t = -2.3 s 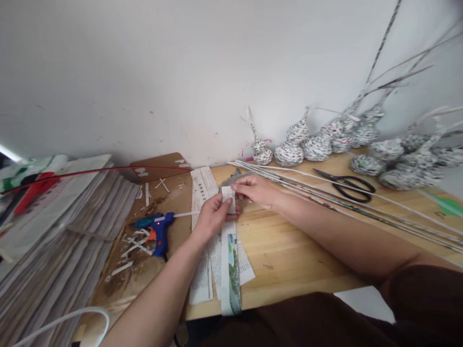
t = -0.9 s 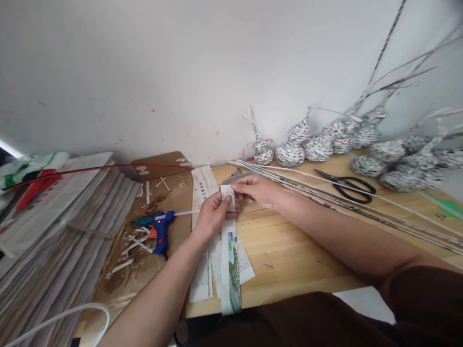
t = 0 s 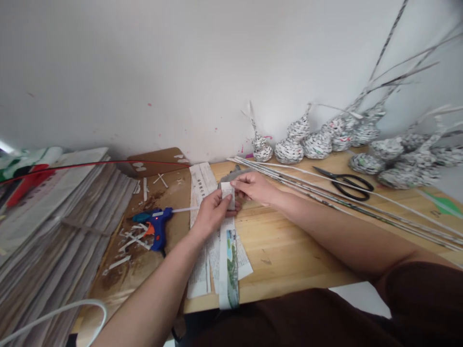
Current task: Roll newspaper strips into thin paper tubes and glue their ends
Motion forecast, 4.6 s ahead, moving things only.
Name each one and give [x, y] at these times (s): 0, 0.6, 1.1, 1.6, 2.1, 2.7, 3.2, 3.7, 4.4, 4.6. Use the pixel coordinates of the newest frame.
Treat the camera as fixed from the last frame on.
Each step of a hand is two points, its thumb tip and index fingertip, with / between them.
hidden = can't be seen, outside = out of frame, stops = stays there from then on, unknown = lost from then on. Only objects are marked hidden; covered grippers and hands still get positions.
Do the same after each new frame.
newspaper strip with green picture: [228, 236] [229, 237] [228, 236] [227, 237] [228, 237] [230, 237] [230, 241] [232, 241] stops
right hand: [230, 183]/[234, 191] [229, 178]/[236, 190] [228, 185]/[234, 192] [229, 185]/[234, 192] [228, 185]/[234, 191] [226, 186]/[236, 189] [223, 189]/[231, 190] stops

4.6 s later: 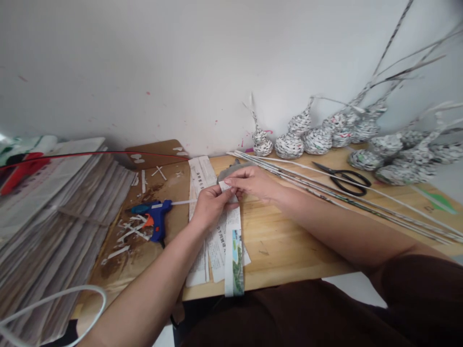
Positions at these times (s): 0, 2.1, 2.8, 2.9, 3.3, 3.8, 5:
small grey cloth: [229, 171] hidden [229, 162] [231, 160] [231, 166] stops
left hand: [238, 188]/[240, 189] [231, 185]/[236, 195] [236, 188]/[236, 190] [235, 187]/[235, 189] [238, 190]/[238, 192] [243, 197]/[240, 195] [245, 194]/[247, 197]
right hand: [223, 182]/[226, 185] [216, 182]/[205, 182] [226, 166]/[237, 164] [229, 166]/[239, 157] [226, 186]/[231, 196] [231, 182]/[235, 193] [226, 184]/[236, 188]

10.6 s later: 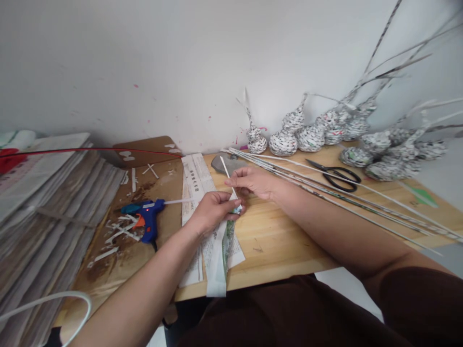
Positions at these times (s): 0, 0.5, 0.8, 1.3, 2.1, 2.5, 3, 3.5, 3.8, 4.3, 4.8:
newspaper strip with green picture: [226, 224] [226, 224] [235, 211] stops

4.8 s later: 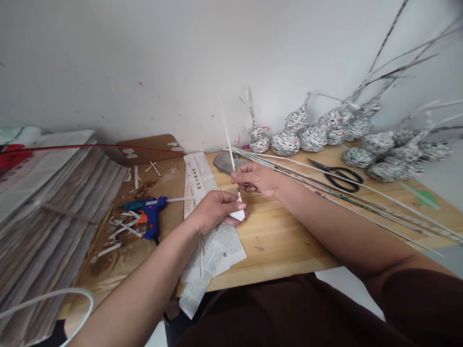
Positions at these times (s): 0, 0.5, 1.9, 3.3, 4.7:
right hand: [231, 174]/[235, 182] [231, 178]/[233, 183] [233, 174]/[238, 179] [234, 178]/[231, 183] [237, 167]/[239, 169]

